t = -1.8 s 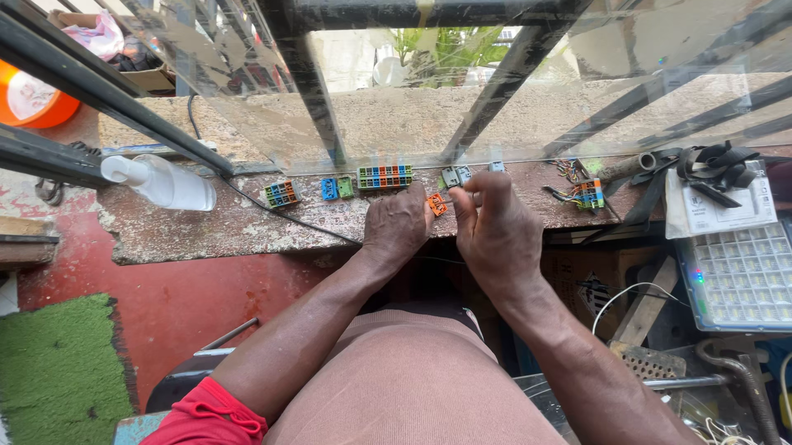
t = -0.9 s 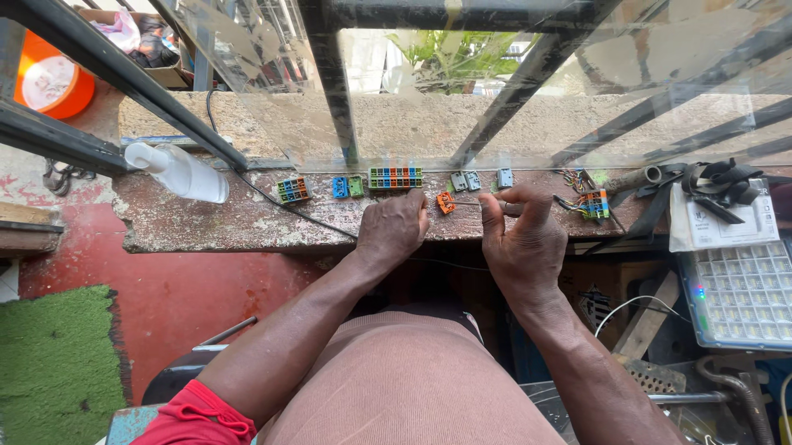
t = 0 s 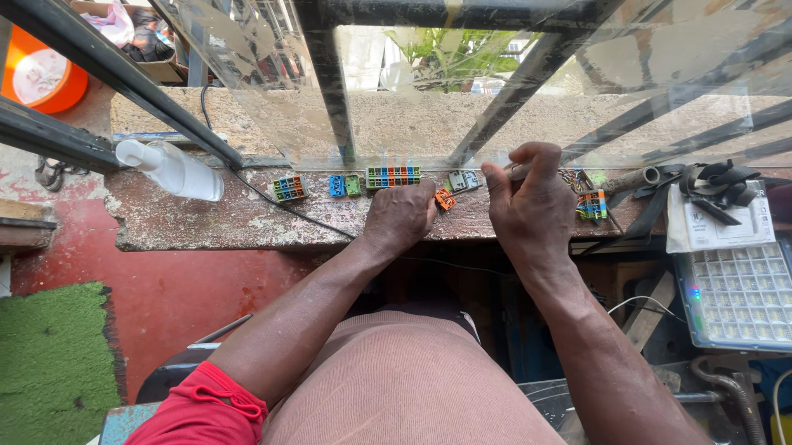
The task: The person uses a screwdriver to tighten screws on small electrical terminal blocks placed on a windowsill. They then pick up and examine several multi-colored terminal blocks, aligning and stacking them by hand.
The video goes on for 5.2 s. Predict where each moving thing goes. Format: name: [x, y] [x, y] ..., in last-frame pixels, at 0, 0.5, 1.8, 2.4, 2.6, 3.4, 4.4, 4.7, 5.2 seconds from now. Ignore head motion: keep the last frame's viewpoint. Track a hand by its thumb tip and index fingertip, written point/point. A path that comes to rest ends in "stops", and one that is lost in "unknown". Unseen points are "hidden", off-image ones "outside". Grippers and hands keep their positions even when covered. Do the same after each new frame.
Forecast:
screwdriver: [497, 177] [498, 178] [530, 203] [513, 196] [513, 200] [497, 202] [513, 201] [512, 204] [514, 212]
left hand: [430, 199]/[426, 200] [411, 200]/[408, 203] [452, 218]/[447, 180] [453, 216]/[460, 193] [451, 217]/[459, 196] [453, 217]/[461, 195] [449, 216]/[458, 196] stops
right hand: [486, 166]/[522, 155] [501, 161]/[534, 146] [532, 188]/[584, 165] [513, 183]/[553, 170] [512, 186]/[551, 174] [470, 189]/[506, 183] [522, 184]/[554, 183] [522, 188]/[554, 185] [520, 196]/[550, 196]

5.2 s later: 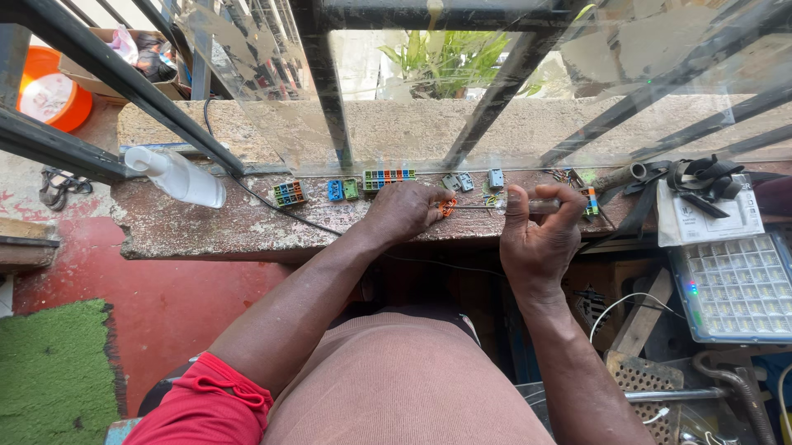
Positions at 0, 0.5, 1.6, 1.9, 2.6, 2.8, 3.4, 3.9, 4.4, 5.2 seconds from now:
screwdriver: [507, 208] [483, 236] [479, 173] [479, 172] [475, 178] [474, 177] [482, 175] [482, 191] [497, 180] [488, 207]
left hand: [445, 219]/[452, 199] [449, 222]/[452, 199] [433, 213]/[431, 207] [433, 206]/[430, 207] [411, 201]/[418, 197] [421, 213]/[421, 196] [423, 200]/[434, 199] [431, 206]/[439, 204] [416, 203]/[426, 200] [449, 226]/[449, 204]
right hand: [512, 192]/[541, 191] [476, 236]/[506, 243] [479, 143]/[510, 126] [475, 147]/[506, 128] [473, 157]/[504, 140] [470, 157]/[500, 141] [482, 147]/[512, 132] [473, 172]/[503, 156] [499, 149]/[528, 140] [491, 195]/[518, 188]

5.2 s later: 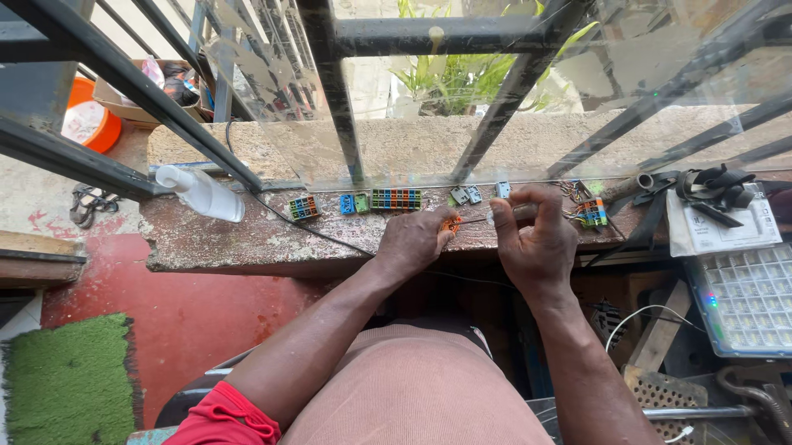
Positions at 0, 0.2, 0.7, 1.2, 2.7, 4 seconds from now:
screwdriver: [493, 216] [493, 233] [510, 231] [499, 218] [586, 238] [493, 250]
orange terminal block: [452, 225] [456, 223] [452, 222] [354, 207] [339, 206] [339, 206]
grey terminal block: [502, 190] [502, 190] [502, 190] hidden hidden [388, 210]
left hand: [456, 236]/[455, 215] [456, 234]/[455, 219] [453, 231]/[448, 209] [355, 221]/[343, 195] [514, 184]/[507, 190] [388, 219]/[388, 196]
right hand: [495, 205]/[522, 198] [493, 227]/[515, 221] [524, 202]/[547, 197] [511, 188]/[532, 184] [620, 207]/[646, 198] [429, 216]/[430, 194]

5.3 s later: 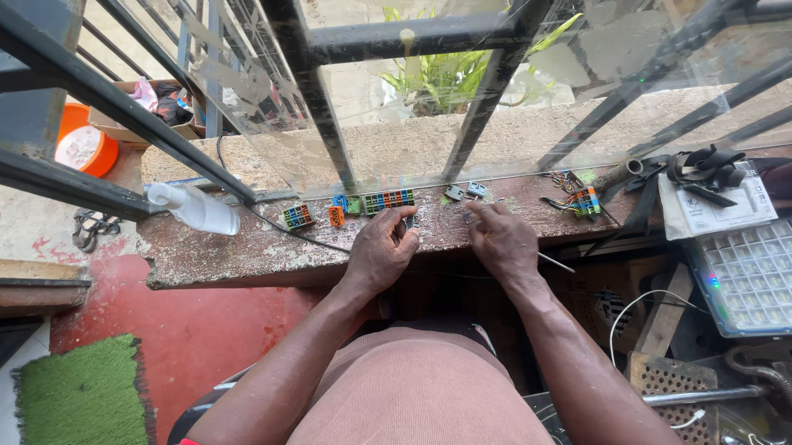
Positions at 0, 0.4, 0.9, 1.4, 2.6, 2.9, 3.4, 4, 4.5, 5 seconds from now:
screwdriver: [540, 255] [536, 259] [552, 259] [545, 240] [561, 246] [532, 191] [519, 204] [531, 207] [524, 209] [512, 209]
grey terminal block: [408, 222] [421, 224] [425, 226] [425, 227] [424, 228] [439, 224] [447, 222] [453, 219] [439, 209] [447, 222]
grey terminal block: [454, 193] [465, 195] [473, 199] [460, 196] [453, 195] stops
left hand: [413, 234]/[413, 210] [425, 236]/[424, 211] [427, 238]/[426, 213] [429, 239]/[429, 217] [427, 241]/[426, 218] [445, 237]/[438, 209] [454, 237]/[445, 210] [436, 219]/[435, 227] [434, 226]/[427, 203] [448, 234]/[442, 214]
right hand: [468, 220]/[467, 202] [466, 231]/[463, 206] [485, 216]/[485, 210] [477, 208]/[474, 199] [496, 203]/[501, 201] [518, 178]/[519, 168] [548, 181]/[545, 180] [563, 187]/[564, 185] [544, 191]/[557, 185] [531, 194]/[541, 179]

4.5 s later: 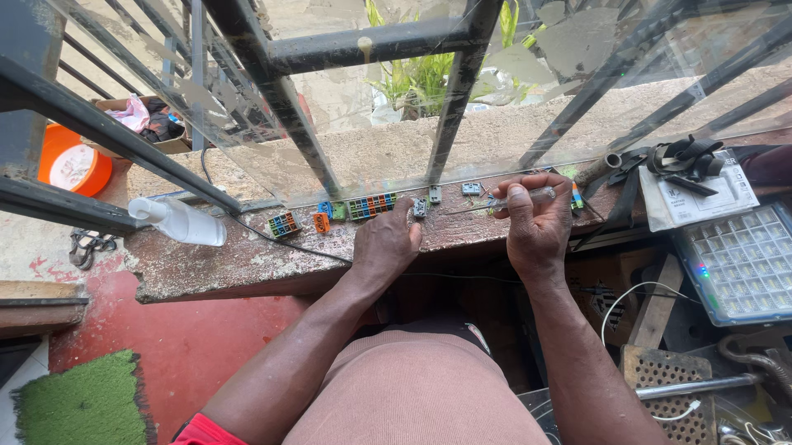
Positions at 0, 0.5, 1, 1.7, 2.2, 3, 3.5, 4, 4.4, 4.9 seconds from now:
screwdriver: [497, 204] [484, 205] [474, 208] [472, 213] [473, 215] [482, 192] [481, 203] [488, 196] [490, 201] [480, 187]
grey terminal block: [418, 209] [428, 221] stops
left hand: [414, 226]/[406, 204] [429, 233]/[422, 213] [428, 237]/[425, 214] [426, 236]/[425, 212] [426, 235]/[427, 209] [427, 232]/[433, 209] [418, 231]/[418, 224] [407, 225]/[406, 229] [409, 234]/[413, 227] [413, 225]/[416, 223]
right hand: [516, 185]/[529, 178] [502, 189]/[511, 173] [486, 193]/[494, 181] [484, 201]/[492, 191] [486, 200]/[496, 191] [496, 165]/[506, 157] [489, 184]/[506, 177] [502, 173]/[519, 165] [505, 180]/[524, 171] [492, 156]/[510, 144]

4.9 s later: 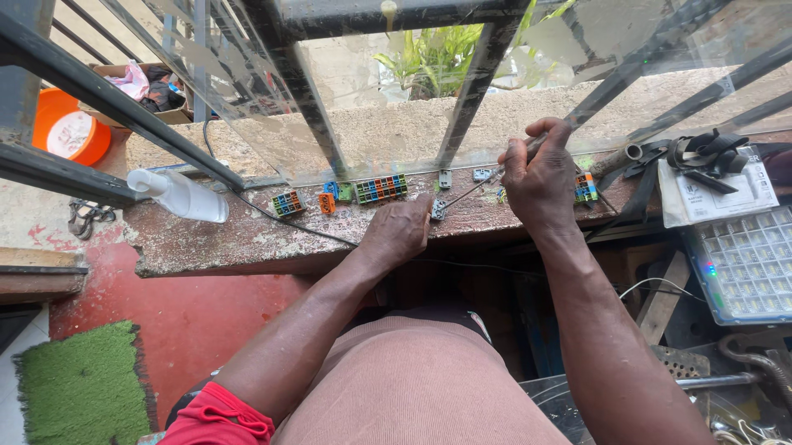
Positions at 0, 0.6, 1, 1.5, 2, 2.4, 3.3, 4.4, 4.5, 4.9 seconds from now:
screwdriver: [497, 173] [474, 176] [474, 181] [474, 190] [472, 179] [466, 195] [494, 196] [500, 184] [496, 185] [489, 189]
left hand: [424, 210]/[426, 208] [415, 212]/[426, 202] [419, 212]/[421, 203] [422, 212]/[422, 216] [404, 213]/[405, 209] [423, 219]/[439, 199] [429, 199]/[434, 198] [455, 222]/[429, 198] [456, 222]/[431, 200] [450, 217]/[431, 198]
right hand: [513, 140]/[532, 129] [478, 145]/[498, 131] [477, 160]/[500, 145] [477, 167]/[501, 158] [480, 148]/[500, 139] [473, 175]/[491, 153] [515, 181]/[529, 177] [513, 166]/[531, 158] [509, 166]/[527, 158] [497, 173]/[516, 167]

